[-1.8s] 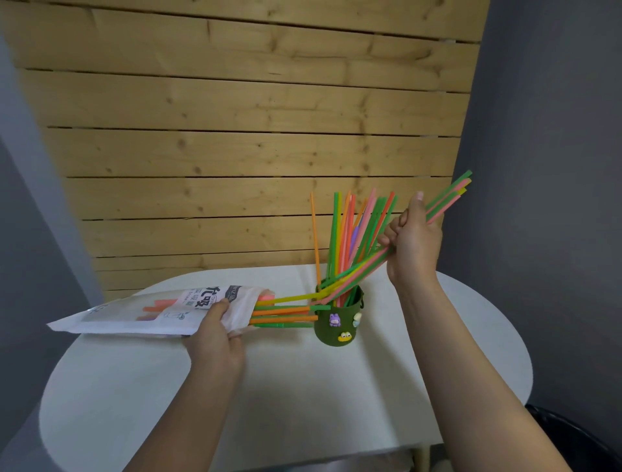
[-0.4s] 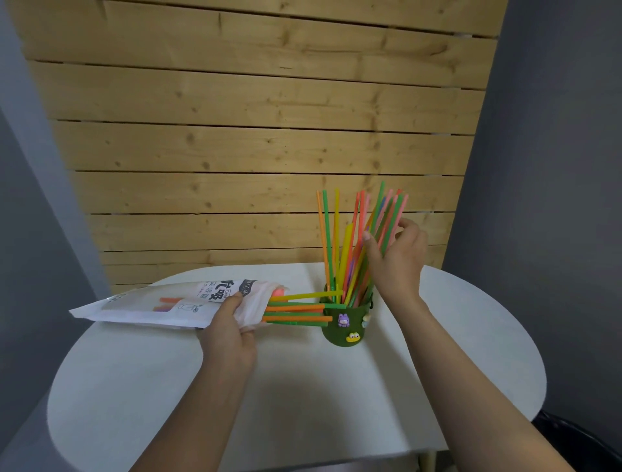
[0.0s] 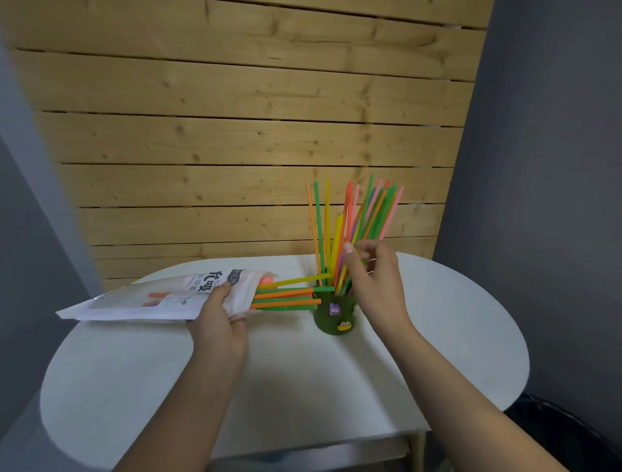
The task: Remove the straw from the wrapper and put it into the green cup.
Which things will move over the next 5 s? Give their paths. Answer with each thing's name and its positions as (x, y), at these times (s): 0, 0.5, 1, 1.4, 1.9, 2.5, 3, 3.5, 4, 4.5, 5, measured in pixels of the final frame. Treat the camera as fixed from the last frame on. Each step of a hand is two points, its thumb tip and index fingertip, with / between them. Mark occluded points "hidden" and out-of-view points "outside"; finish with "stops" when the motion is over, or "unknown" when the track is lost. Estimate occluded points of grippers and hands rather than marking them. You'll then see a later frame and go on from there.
white plastic straw wrapper: (170, 298) (178, 294) (152, 290) (158, 286) (166, 293) (171, 297) stops
bunch of orange, green and yellow straws: (248, 298) (249, 292) (279, 279) (287, 283) (351, 258) (404, 225) (391, 226) (406, 219) (361, 226) (347, 237) (349, 241)
left hand: (231, 282)/(210, 285) (241, 275)/(228, 275) (226, 272)/(201, 273) (233, 274)/(207, 273) (231, 276)/(204, 275) (231, 279)/(211, 281) (231, 278)/(208, 280) (230, 278)/(208, 278) stops
right hand: (345, 242)/(353, 242) (279, 271)/(295, 260) (339, 251)/(324, 251) (310, 251)/(302, 253) (387, 207)/(381, 234) (435, 160)/(420, 199) (409, 165)/(397, 198) (439, 165)/(431, 181) (352, 180)/(352, 198) (336, 209)/(342, 210) (342, 208)/(348, 202)

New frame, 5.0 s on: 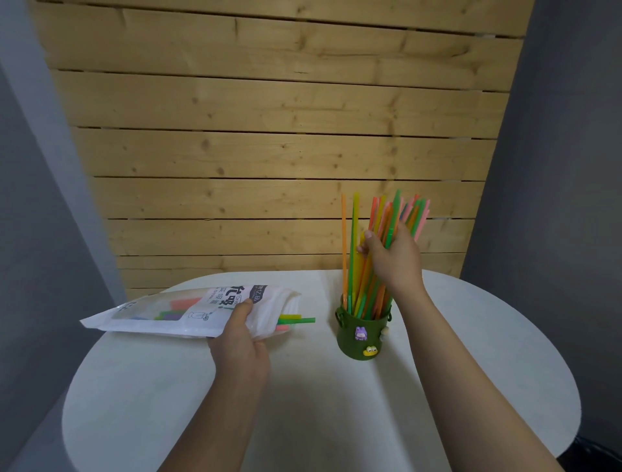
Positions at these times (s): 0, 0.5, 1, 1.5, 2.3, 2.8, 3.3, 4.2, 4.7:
white plastic straw wrapper: (194, 312) (199, 313) (204, 305) (183, 263) (178, 280) (162, 301) (181, 303) (202, 314) (213, 316)
bunch of pink, purple and green straws: (226, 313) (231, 314) (236, 309) (222, 279) (244, 300) (270, 304) (285, 305) (394, 261) (408, 250)
bunch of pink, orange and blue straws: hidden hidden hidden hidden hidden hidden hidden (212, 315) (226, 317)
left hand: (252, 296)/(233, 291) (254, 297)/(236, 294) (263, 296)/(246, 289) (268, 282)/(229, 268) (260, 284)/(219, 275) (237, 293)/(212, 290) (251, 295)/(225, 290) (257, 299)/(241, 295) (269, 306)/(257, 301)
right hand: (370, 226)/(376, 220) (387, 218)/(432, 180) (346, 281)/(348, 264) (324, 296)/(310, 309) (315, 295)/(305, 304) (337, 280)/(327, 295) (306, 278)/(301, 281) (441, 195)/(421, 229) (440, 175)/(425, 207)

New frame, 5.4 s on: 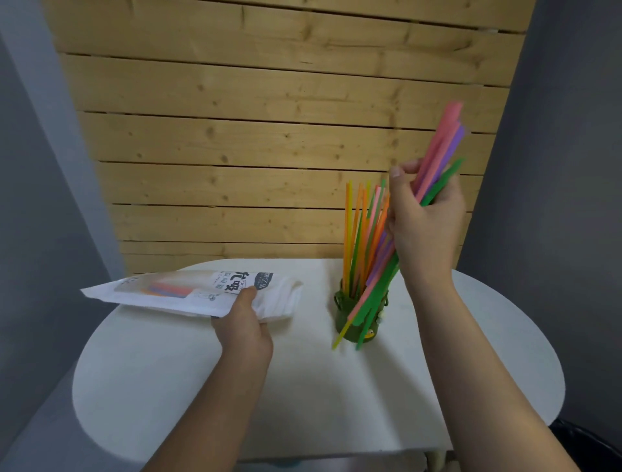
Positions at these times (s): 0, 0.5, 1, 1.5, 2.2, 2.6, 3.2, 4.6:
white plastic straw wrapper: (196, 295) (193, 294) (188, 294) (193, 293) (195, 294) (198, 293) (200, 294) (182, 294)
bunch of pink, purple and green straws: (406, 222) (359, 282) (360, 287) (360, 286) (395, 251) (418, 224) (347, 261) (357, 231)
bunch of pink, orange and blue straws: (206, 294) (203, 294) (200, 296) (204, 296) (206, 296) (209, 295) (209, 295) (192, 296)
left hand: (257, 287)/(240, 282) (251, 286)/(233, 281) (244, 283)/(226, 282) (248, 285)/(230, 282) (250, 284)/(232, 282) (254, 285)/(238, 282) (254, 287)/(238, 283) (236, 284)/(221, 280)
right hand: (394, 165)/(402, 169) (339, 246)/(353, 243) (337, 258)/(348, 289) (337, 272)/(348, 293) (379, 217)/(381, 248) (417, 184)/(419, 210) (327, 229)/(336, 261) (328, 253)/(341, 273)

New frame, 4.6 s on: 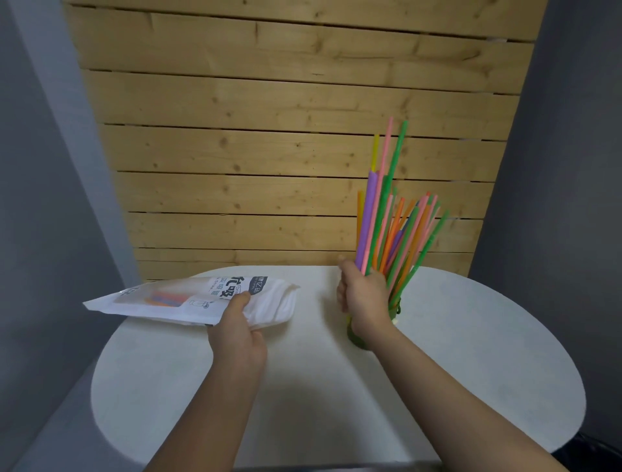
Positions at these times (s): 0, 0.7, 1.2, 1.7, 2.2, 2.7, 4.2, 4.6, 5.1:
bunch of pink, purple and green straws: (369, 238) (412, 222) (449, 154) (414, 201) (389, 246) (391, 251) (408, 259) stops
single orange straw: hidden hidden hidden hidden (335, 263) (335, 263) (333, 266) (381, 248) (382, 250)
left hand: (249, 291)/(234, 287) (254, 290)/(236, 286) (253, 290)/(237, 287) (256, 286)/(240, 283) (254, 286)/(240, 282) (258, 288)/(242, 283) (248, 285)/(234, 282) (251, 288)/(235, 282) (255, 289)/(246, 282)
right hand: (340, 261)/(353, 280) (385, 224)/(387, 243) (413, 160)/(417, 181) (389, 205)/(383, 223) (368, 232)/(371, 239) (373, 219)/(383, 217) (324, 257)/(325, 255) (388, 237)/(396, 194) (387, 241)/(402, 189)

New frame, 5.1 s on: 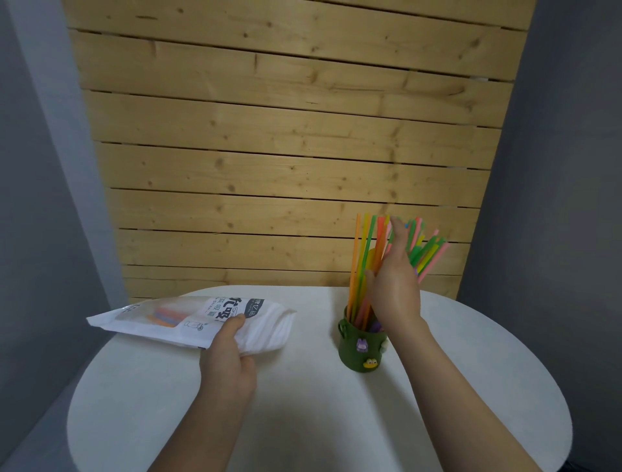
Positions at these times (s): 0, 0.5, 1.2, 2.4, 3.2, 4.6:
white plastic straw wrapper: (194, 322) (191, 324) (195, 281) (173, 240) (144, 300) (184, 312)
bunch of pink, orange and blue straws: (206, 323) (203, 325) (202, 284) (258, 297) (273, 321) (424, 245)
left hand: (246, 312)/(237, 303) (243, 314)/(234, 304) (260, 299)/(239, 282) (255, 280)/(231, 263) (222, 297)/(207, 287) (251, 311)/(235, 300)
right hand: (378, 265)/(392, 216) (368, 280)/(371, 245) (313, 308)/(284, 329) (303, 335)/(284, 350) (312, 301)/(325, 332) (431, 206)/(413, 239)

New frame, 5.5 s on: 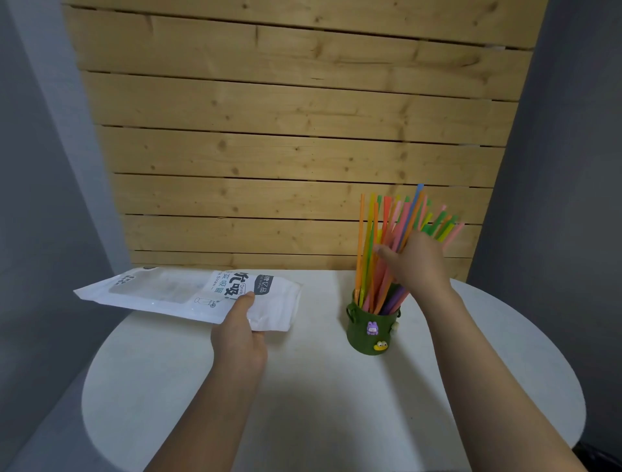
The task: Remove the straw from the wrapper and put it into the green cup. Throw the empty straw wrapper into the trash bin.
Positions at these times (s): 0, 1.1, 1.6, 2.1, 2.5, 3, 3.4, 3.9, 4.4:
white plastic straw wrapper: (192, 295) (254, 296) (263, 287) (308, 259) outside outside outside outside outside
left hand: (257, 293)/(241, 282) (275, 294)/(281, 285) (283, 291)/(296, 280) (296, 245)/(298, 238) (570, 243)/(573, 237) outside outside (611, 468)/(596, 465) outside
right hand: (374, 242)/(394, 259) (364, 223)/(368, 215) (320, 296)/(316, 300) (377, 268)/(372, 252) outside outside outside outside outside

